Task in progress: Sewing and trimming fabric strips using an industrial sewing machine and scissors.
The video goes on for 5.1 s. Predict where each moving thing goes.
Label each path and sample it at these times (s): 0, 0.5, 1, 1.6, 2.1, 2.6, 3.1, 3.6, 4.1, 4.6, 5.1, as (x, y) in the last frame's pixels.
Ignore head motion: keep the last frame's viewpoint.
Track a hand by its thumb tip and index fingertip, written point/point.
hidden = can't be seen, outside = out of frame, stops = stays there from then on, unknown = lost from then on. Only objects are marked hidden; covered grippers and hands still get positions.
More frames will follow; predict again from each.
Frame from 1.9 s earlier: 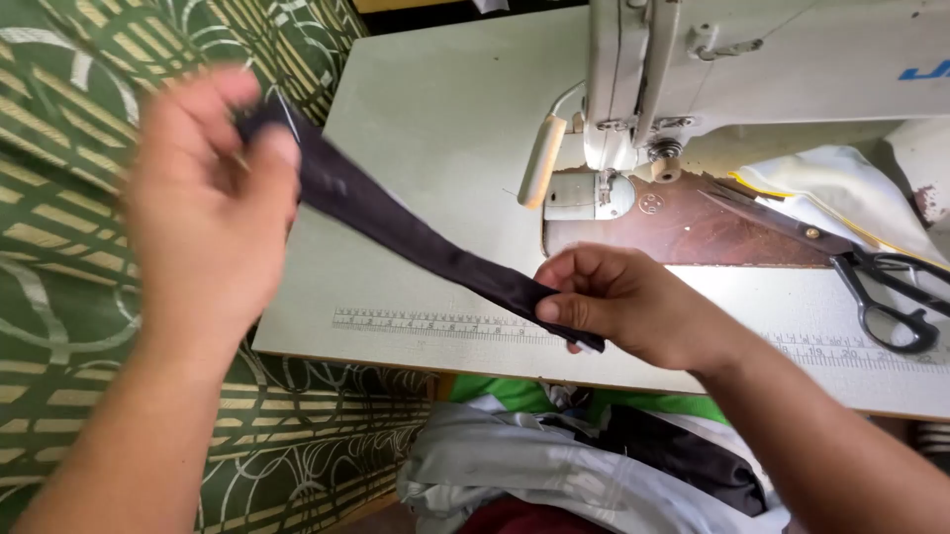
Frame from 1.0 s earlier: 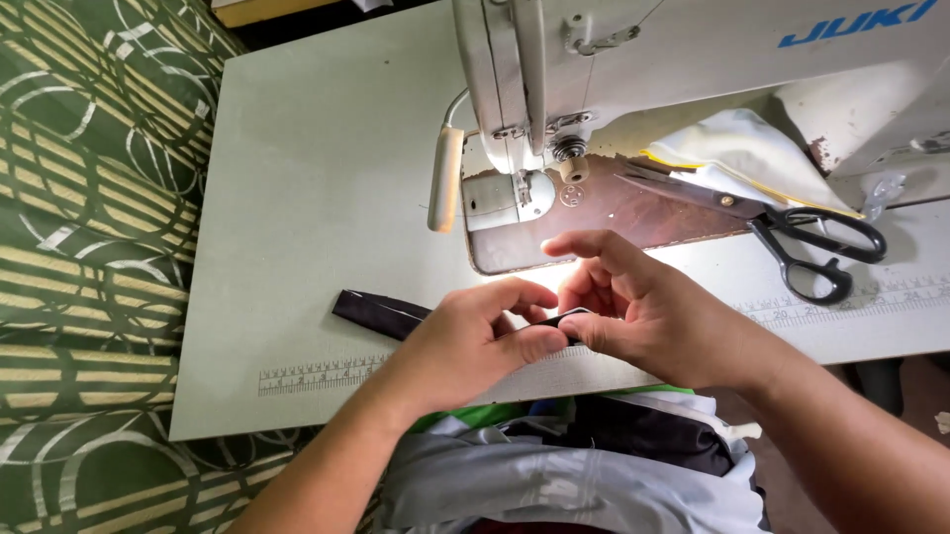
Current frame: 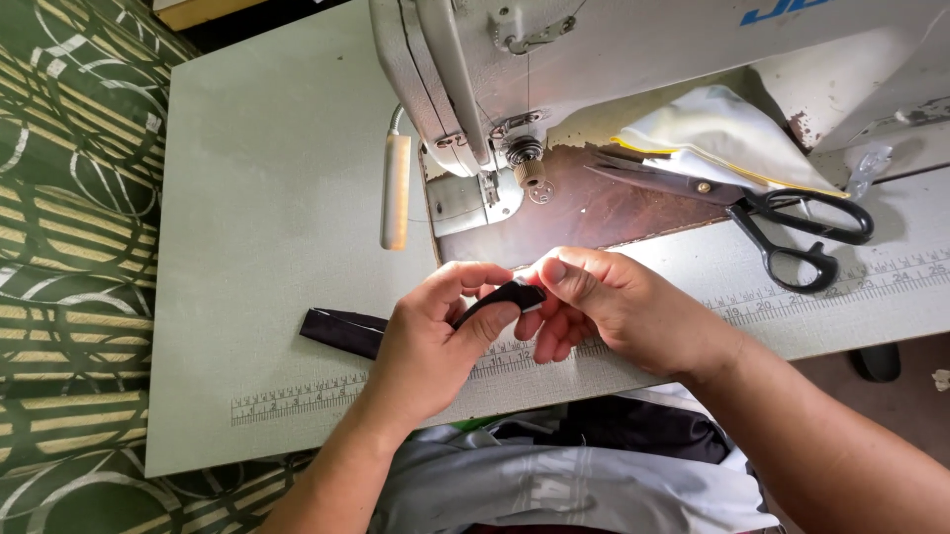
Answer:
black fabric strip: (472, 311) (488, 297) (494, 299) (496, 338) (473, 370) (484, 376) (488, 374) (476, 332) (443, 345) (446, 355) (454, 349)
left hand: (512, 310)/(507, 279) (493, 295)/(491, 273) (491, 298)/(493, 280) (505, 312)/(508, 295) (517, 334)/(511, 337) (513, 325)/(506, 325) (515, 314)/(502, 327) (518, 329)/(509, 314) (501, 334)/(485, 344) (465, 378)/(468, 380) (441, 395)/(433, 396)
right hand: (541, 262)/(522, 308) (524, 308)/(516, 312) (521, 303)/(504, 310) (519, 316)/(499, 296) (529, 316)/(506, 286) (526, 318)/(508, 288) (533, 303)/(517, 282) (535, 324)/(521, 271) (507, 336)/(485, 324) (510, 316)/(517, 321) (549, 291)/(553, 292)

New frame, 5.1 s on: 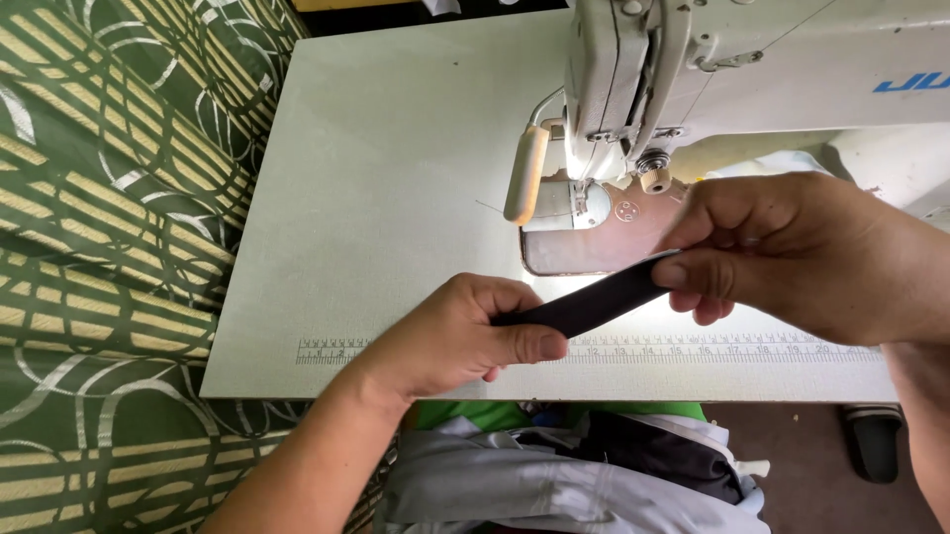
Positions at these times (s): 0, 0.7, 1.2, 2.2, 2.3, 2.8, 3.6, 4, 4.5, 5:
black fabric strip: (572, 311) (483, 312) (483, 313) (466, 319) (470, 322) (475, 319) (459, 315) stops
left hand: (565, 344)/(545, 349) (286, 327)/(280, 316) (336, 318)/(320, 346) (301, 312)/(292, 315) (304, 316)/(291, 317) (305, 317)/(295, 314) (298, 313)/(295, 313) (295, 310)/(295, 307) stops
right hand: (670, 276)/(669, 280) (603, 301)/(610, 305) (618, 289)/(623, 291) (606, 326)/(611, 318) (610, 330)/(617, 324) (625, 327)/(630, 321) (602, 313)/(609, 310) (598, 317)/(606, 316) (603, 314)/(612, 312) (598, 311)/(605, 308)

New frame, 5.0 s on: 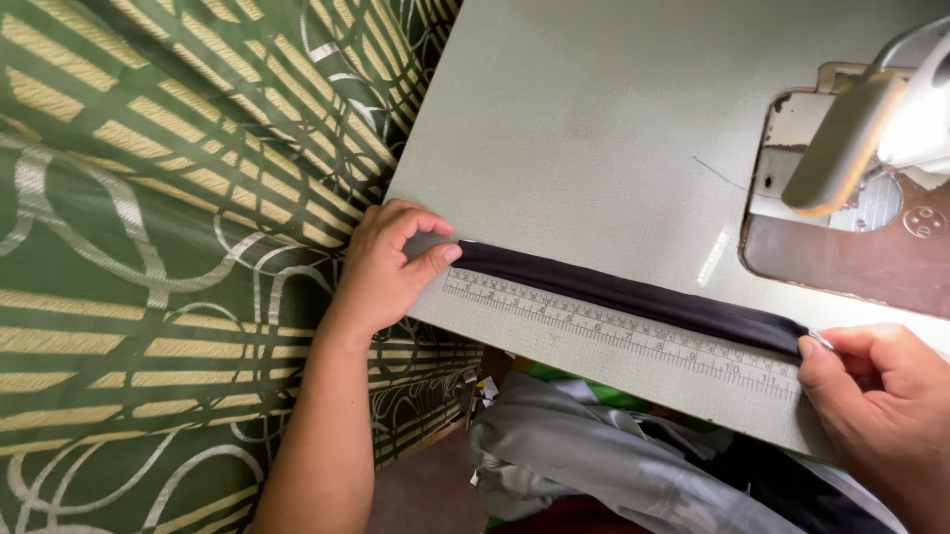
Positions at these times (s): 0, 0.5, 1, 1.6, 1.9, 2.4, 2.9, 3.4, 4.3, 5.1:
black fabric strip: (631, 297) (634, 306) (631, 303) (627, 301) (624, 300) (619, 296) (620, 296) (625, 299) (637, 302) (674, 310)
left hand: (455, 250)/(447, 237) (675, 282)/(668, 271) (710, 335)/(732, 329) (693, 318)/(710, 338) (688, 327)/(697, 351) (675, 320)/(684, 340) (687, 328)/(686, 339) (714, 320)/(699, 335) (715, 329)/(717, 321) (724, 330)/(722, 322)
right hand: (809, 346)/(817, 344) (809, 363)/(816, 365) (809, 362)/(816, 366) (810, 361)/(818, 363) (818, 359)/(824, 358) (811, 353)/(820, 360) (811, 350)/(825, 357) (812, 351)/(823, 360) (745, 342)/(744, 343) (752, 339)/(754, 338)

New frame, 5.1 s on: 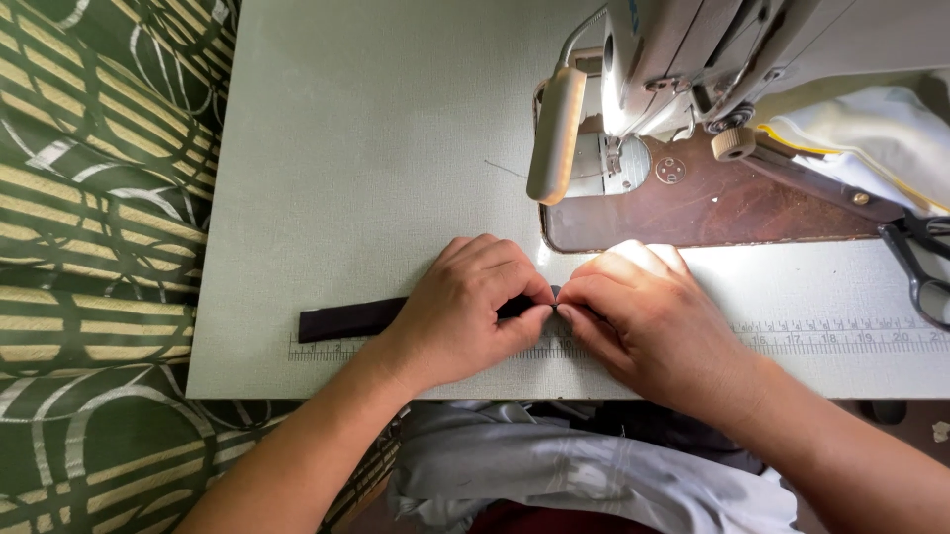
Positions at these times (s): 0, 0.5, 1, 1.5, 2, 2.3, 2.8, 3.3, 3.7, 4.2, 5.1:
black fabric strip: (497, 307) (541, 288) (570, 234) (550, 227) (533, 240) (531, 241) (535, 228) (539, 209) (543, 189) (538, 179) (508, 185)
left hand: (543, 311)/(538, 305) (571, 260)/(551, 281) (598, 186)/(581, 201) (591, 185)/(562, 180) (594, 179)/(572, 160) (602, 202)/(570, 175) (592, 190)/(566, 167) (471, 187)/(460, 171) (491, 200)/(482, 185) (515, 194)/(508, 181) (588, 143)/(581, 122)
right hand: (565, 312)/(568, 310) (602, 258)/(618, 272) (631, 204)/(642, 198) (618, 183)/(627, 178) (624, 196)/(630, 191) (620, 192)/(625, 188) (631, 197)/(636, 193) (655, 195)/(659, 192) (638, 171)/(644, 170) (639, 162)/(644, 166) (617, 158)/(614, 186)

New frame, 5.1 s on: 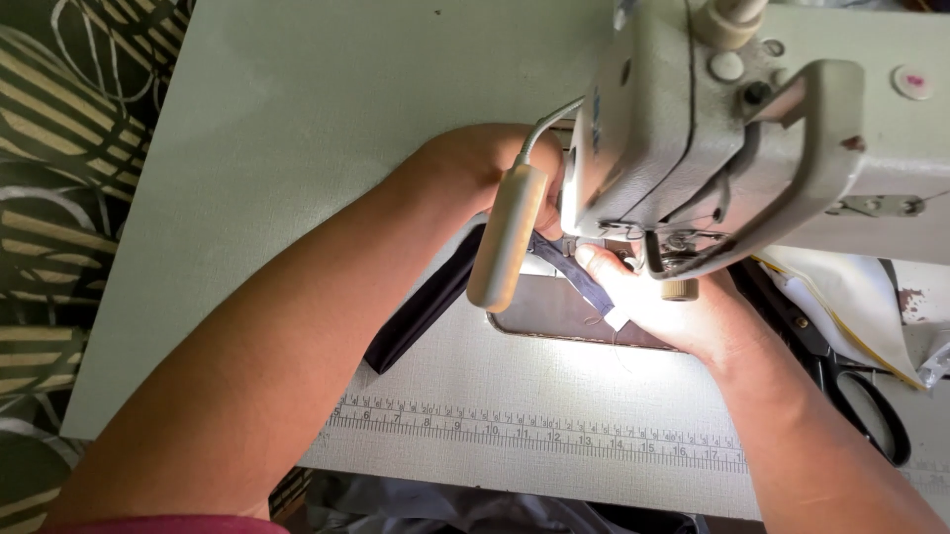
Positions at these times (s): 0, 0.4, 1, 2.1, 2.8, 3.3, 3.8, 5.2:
black fabric strip: (468, 255) (557, 269) (568, 280) (553, 275) (562, 259) (576, 254) (420, 238) (528, 304)
left hand: (556, 231)/(552, 208) (546, 226)/(514, 239) (549, 256)/(524, 271) (540, 256)/(517, 258) (509, 245)/(506, 249) (508, 219)/(518, 227) (544, 203)/(524, 202) (500, 356)/(497, 356)
right hand: (583, 248)/(576, 273) (553, 250)/(598, 239) (577, 275)/(594, 234) (584, 311)/(565, 282) (585, 309)/(571, 264) (589, 303)/(579, 244) (597, 303)/(598, 230) (555, 277)/(577, 289)

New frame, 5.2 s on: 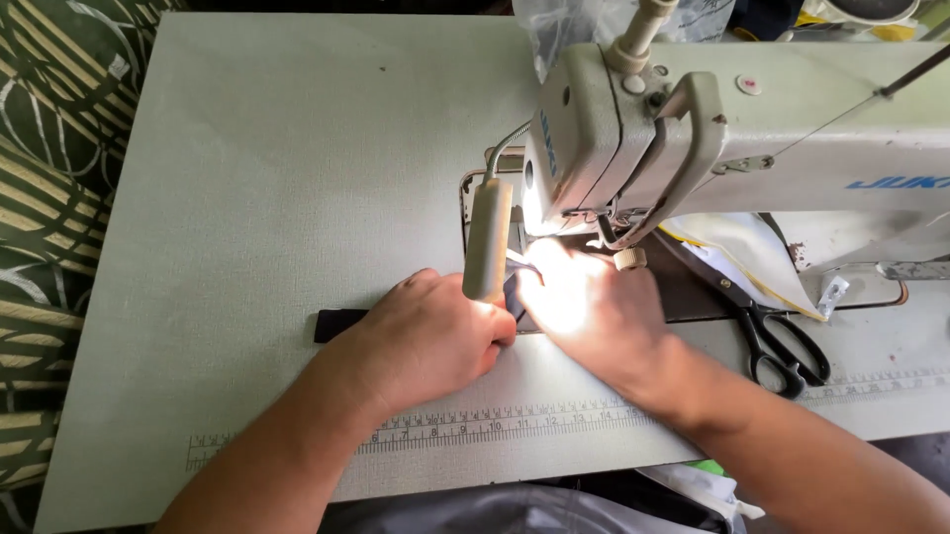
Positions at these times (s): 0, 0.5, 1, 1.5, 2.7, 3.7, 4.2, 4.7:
black fabric strip: (511, 297) (513, 286) (535, 270) (538, 277) (538, 271) (375, 318) (387, 321) (396, 321)
left hand: (496, 346)/(492, 348) (502, 312)/(474, 325) (530, 311)/(532, 294) (531, 313)/(527, 286) (523, 302)/(531, 278) (533, 264)/(532, 259) (534, 263)/(527, 262) (538, 256)/(528, 268)
right hand: (529, 270)/(549, 277) (569, 286)/(568, 273) (551, 327)/(545, 269) (549, 319)/(547, 267) (555, 315)/(551, 267) (529, 263)/(526, 247) (531, 260)/(532, 252) (544, 255)/(548, 254)

